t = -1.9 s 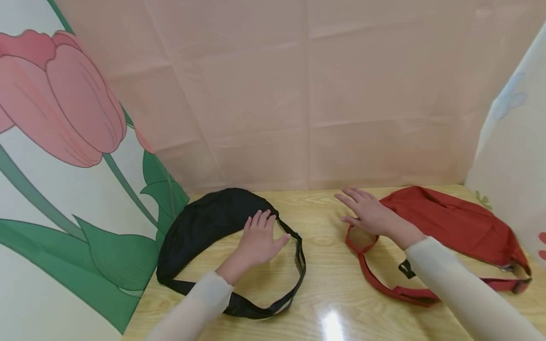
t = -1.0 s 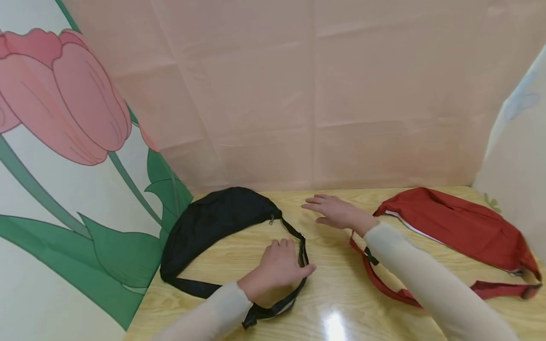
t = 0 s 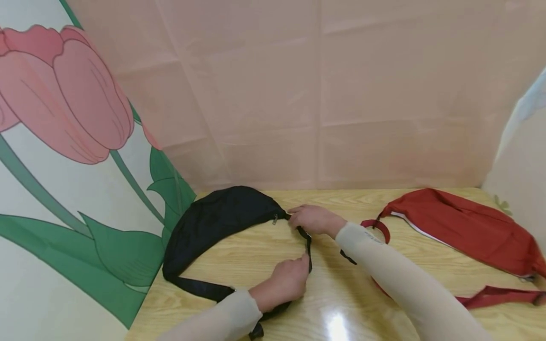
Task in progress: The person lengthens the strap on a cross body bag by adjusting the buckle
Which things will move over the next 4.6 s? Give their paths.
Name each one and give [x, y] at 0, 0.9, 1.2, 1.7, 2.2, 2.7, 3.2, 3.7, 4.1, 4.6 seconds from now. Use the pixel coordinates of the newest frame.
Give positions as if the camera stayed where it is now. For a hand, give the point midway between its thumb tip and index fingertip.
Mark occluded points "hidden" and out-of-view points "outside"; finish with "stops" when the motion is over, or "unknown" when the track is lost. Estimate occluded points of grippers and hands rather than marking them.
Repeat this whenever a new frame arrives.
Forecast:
black crossbody bag: [216, 216] [245, 220] [266, 219] [273, 219] stops
left hand: [313, 273] [270, 259] [271, 252] [282, 262] [284, 279] [259, 281] [278, 253] [318, 248] [318, 257] [313, 265]
right hand: [308, 228] [328, 243] [331, 251] [315, 260] [318, 260] [328, 251] [326, 245] [330, 249] [335, 253] [340, 252]

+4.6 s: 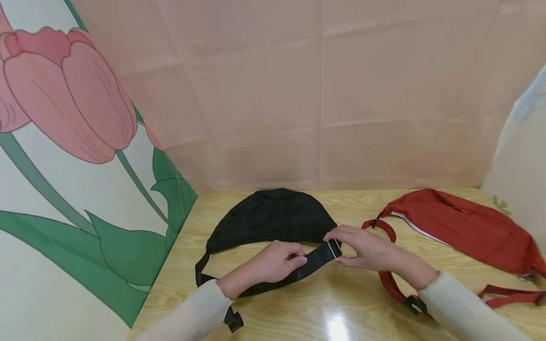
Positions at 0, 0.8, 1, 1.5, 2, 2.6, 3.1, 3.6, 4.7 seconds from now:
left hand: [315, 264] [315, 269] [315, 270] [318, 267] [303, 246] [299, 244] [295, 239] [309, 242] [319, 240]
right hand: [341, 251] [345, 250] [346, 249] [346, 249] [338, 249] [328, 253] [324, 237] [325, 231] [326, 230]

